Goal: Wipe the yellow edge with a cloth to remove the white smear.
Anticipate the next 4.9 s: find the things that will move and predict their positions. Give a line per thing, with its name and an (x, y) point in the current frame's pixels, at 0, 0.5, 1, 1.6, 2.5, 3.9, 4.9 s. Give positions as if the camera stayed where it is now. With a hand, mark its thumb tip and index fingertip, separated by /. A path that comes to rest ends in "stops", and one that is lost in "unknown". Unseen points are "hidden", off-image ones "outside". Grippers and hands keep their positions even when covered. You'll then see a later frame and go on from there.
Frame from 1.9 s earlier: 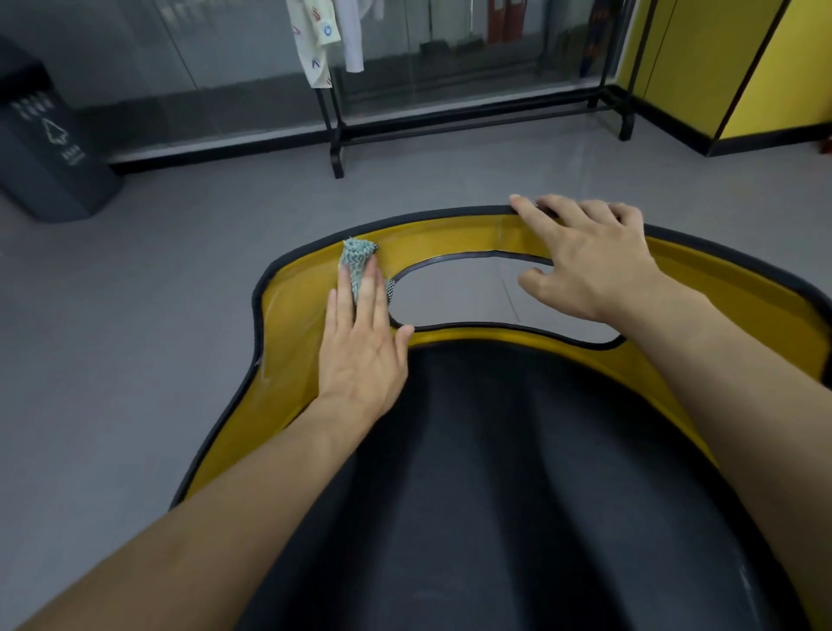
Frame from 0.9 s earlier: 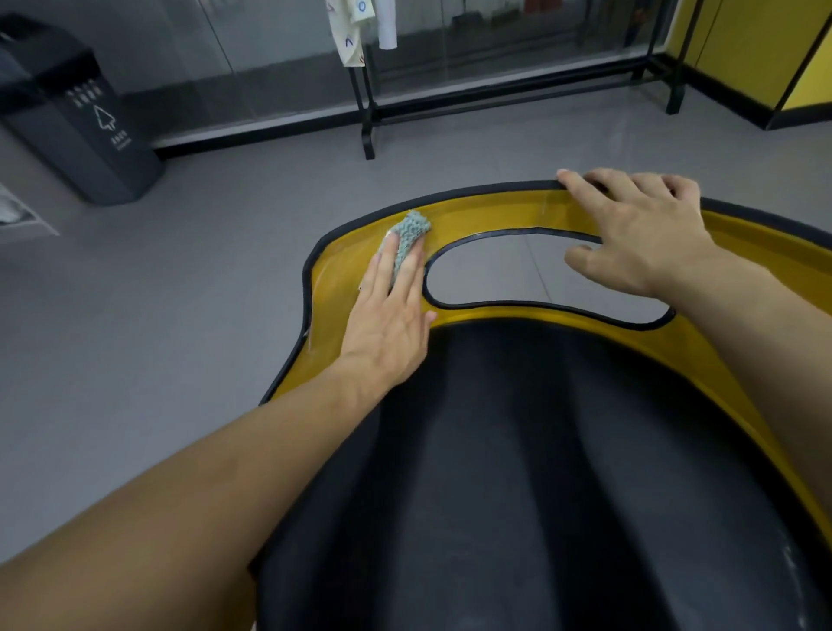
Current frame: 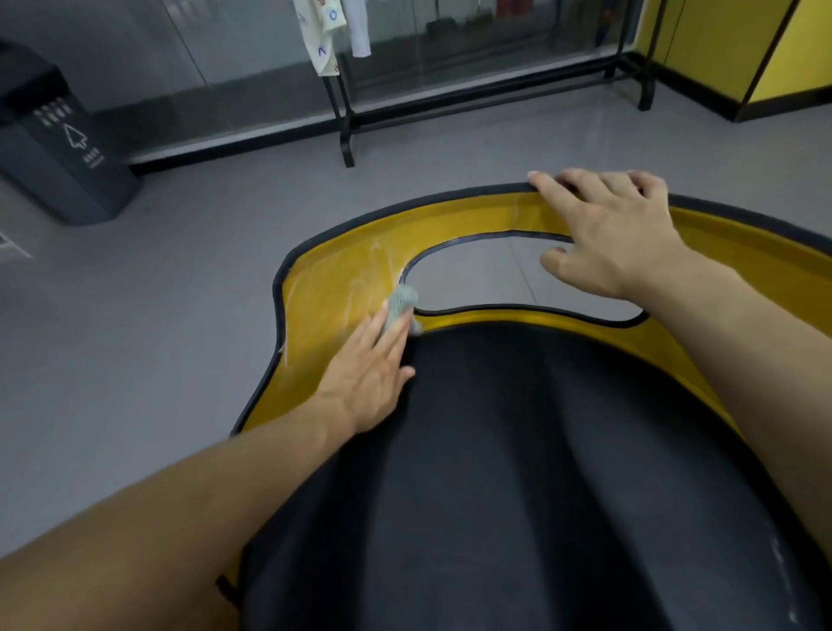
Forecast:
light green cleaning cloth: (402, 308) (394, 295) (403, 353) (403, 410) (380, 399) (359, 308) (392, 332)
left hand: (415, 361)/(406, 308) (395, 352)/(394, 299) (390, 320)/(399, 313) (413, 409)/(409, 376) (378, 406)/(393, 393) (360, 388)/(352, 303) (370, 373)/(393, 327)

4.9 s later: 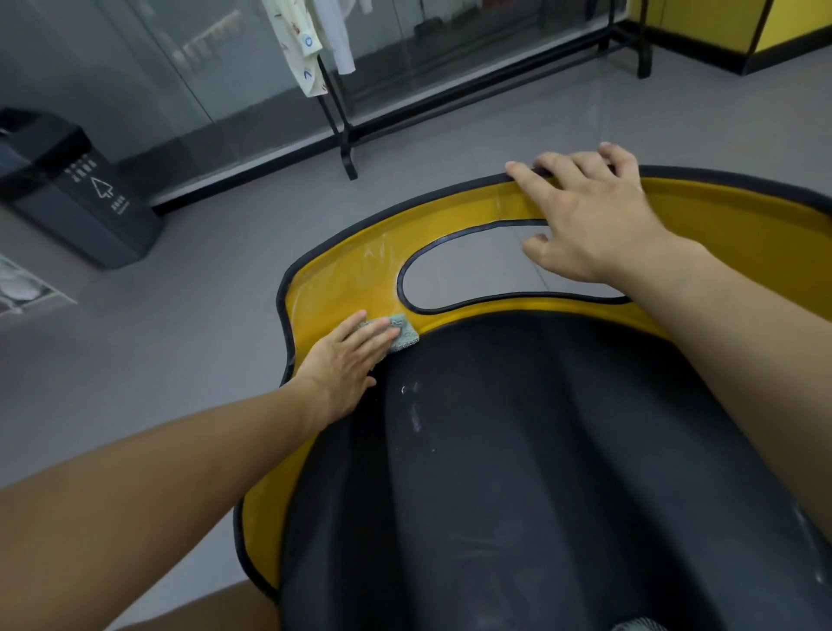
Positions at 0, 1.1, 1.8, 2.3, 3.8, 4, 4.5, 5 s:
light green cleaning cloth: (397, 333) (339, 279) (447, 227) (348, 269) (395, 286) (406, 314) (378, 344) (316, 364)
left hand: (380, 374)/(397, 328) (341, 333)/(342, 270) (449, 287)/(444, 218) (352, 324)/(344, 259) (407, 328)/(390, 273) (415, 353)/(402, 308) (369, 392)/(380, 339) (305, 426)/(313, 366)
right hand: (528, 230)/(519, 159) (534, 242)/(523, 161) (498, 236)/(462, 163) (468, 253)/(431, 178) (626, 230)/(619, 151) (632, 233)/(620, 153) (621, 249)/(609, 160) (347, 449)/(312, 392)

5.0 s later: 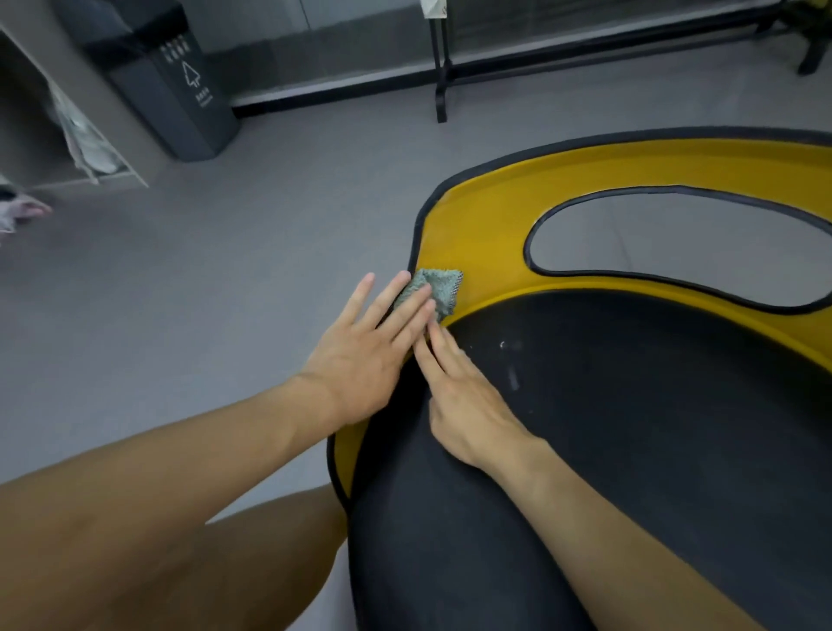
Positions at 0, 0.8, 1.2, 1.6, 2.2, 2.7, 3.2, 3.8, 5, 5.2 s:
light green cleaning cloth: (433, 294) (432, 291) (439, 272) (446, 240) (443, 258) (444, 274) (485, 267) (611, 167) outside outside
left hand: (407, 353)/(429, 295) (403, 385)/(378, 301) (410, 415)/(383, 301) (414, 406)/(387, 297) (413, 399)/(388, 294) (418, 393)/(388, 289) (408, 378)/(392, 281) (452, 310)/(410, 214) (755, 213)/outside (763, 225)/outside
right hand: (441, 387)/(420, 321) (411, 356)/(418, 293) (433, 350)/(424, 286) (431, 316)/(429, 250) (403, 321)/(428, 263) (403, 334)/(431, 288) (460, 322)/(471, 273) (548, 235)/(594, 162) (771, 331)/outside (758, 345)/outside

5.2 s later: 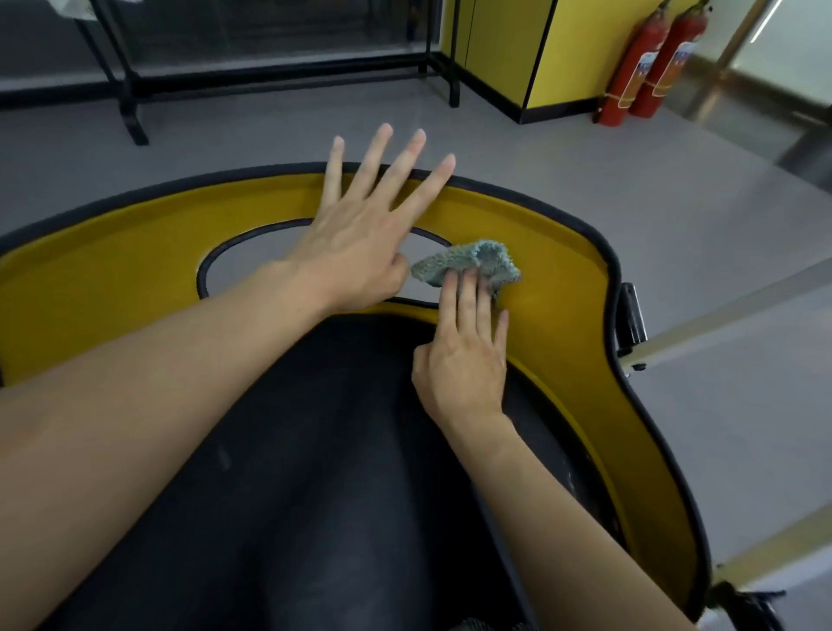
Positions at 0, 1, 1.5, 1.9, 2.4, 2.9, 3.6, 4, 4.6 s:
light green cleaning cloth: (469, 265) (530, 337) (454, 320) (215, 460) (202, 429) (204, 397) (222, 451) (229, 417) (566, 492)
left hand: (394, 248)/(445, 151) (156, 494)/(189, 397) outside/(81, 538) (132, 573)/(129, 486) (126, 552)/(122, 470) (150, 571)/(127, 487) (177, 558)/(150, 476) (188, 553)/(161, 473) (272, 585)/(258, 493)
right hand: (433, 344)/(461, 272) (500, 372)/(533, 313) (443, 333)/(460, 324) (212, 515)/(196, 498) (201, 460)/(187, 442) (186, 432)/(176, 394) (216, 494)/(181, 452) (218, 449)/(193, 413) (558, 509)/(549, 482)

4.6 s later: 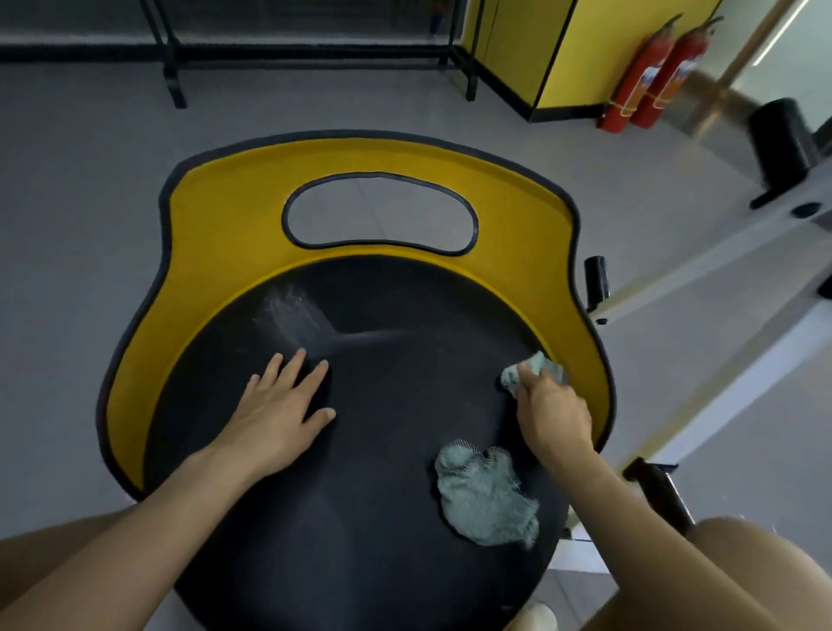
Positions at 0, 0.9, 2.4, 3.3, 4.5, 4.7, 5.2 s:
light green cleaning cloth: (532, 375) (375, 303) (346, 384) (323, 398) (313, 249) (340, 338) (337, 279)
left hand: (335, 404)/(323, 353) (299, 388)/(284, 339) (320, 382)/(324, 376) (292, 376)/(307, 359) (234, 259)/(255, 244) (272, 373)/(292, 372) (263, 249)/(272, 253)
right hand: (525, 382)/(521, 371) (372, 318)/(360, 305) (380, 377)/(377, 380) (292, 374)/(315, 355) (393, 256)/(380, 256) (413, 366)/(400, 364) (419, 253)/(410, 251)

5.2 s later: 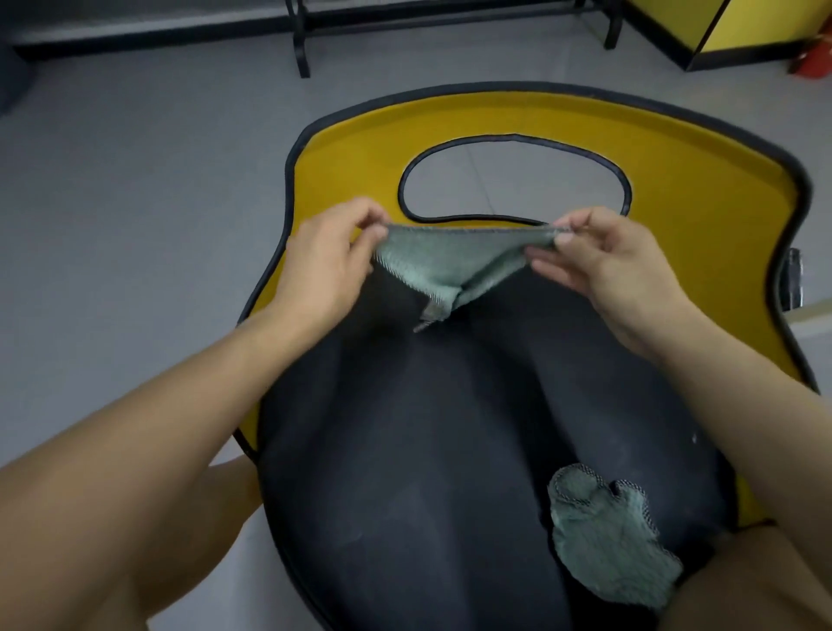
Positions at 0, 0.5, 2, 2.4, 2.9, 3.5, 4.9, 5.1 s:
light green cleaning cloth: (458, 264) (487, 292) (475, 304) (476, 315) (474, 381) (485, 345) outside hidden
left hand: (382, 225)/(391, 231) (393, 304)/(401, 307) (435, 342)/(456, 310) (422, 359)/(417, 350) (413, 421)/(423, 411) (443, 323)/(474, 301) outside unknown
right hand: (561, 237)/(551, 235) (561, 335)/(548, 336) (503, 359)/(492, 315) (447, 400)/(432, 353) (471, 514)/(453, 458) (503, 381)/(517, 334) outside unknown

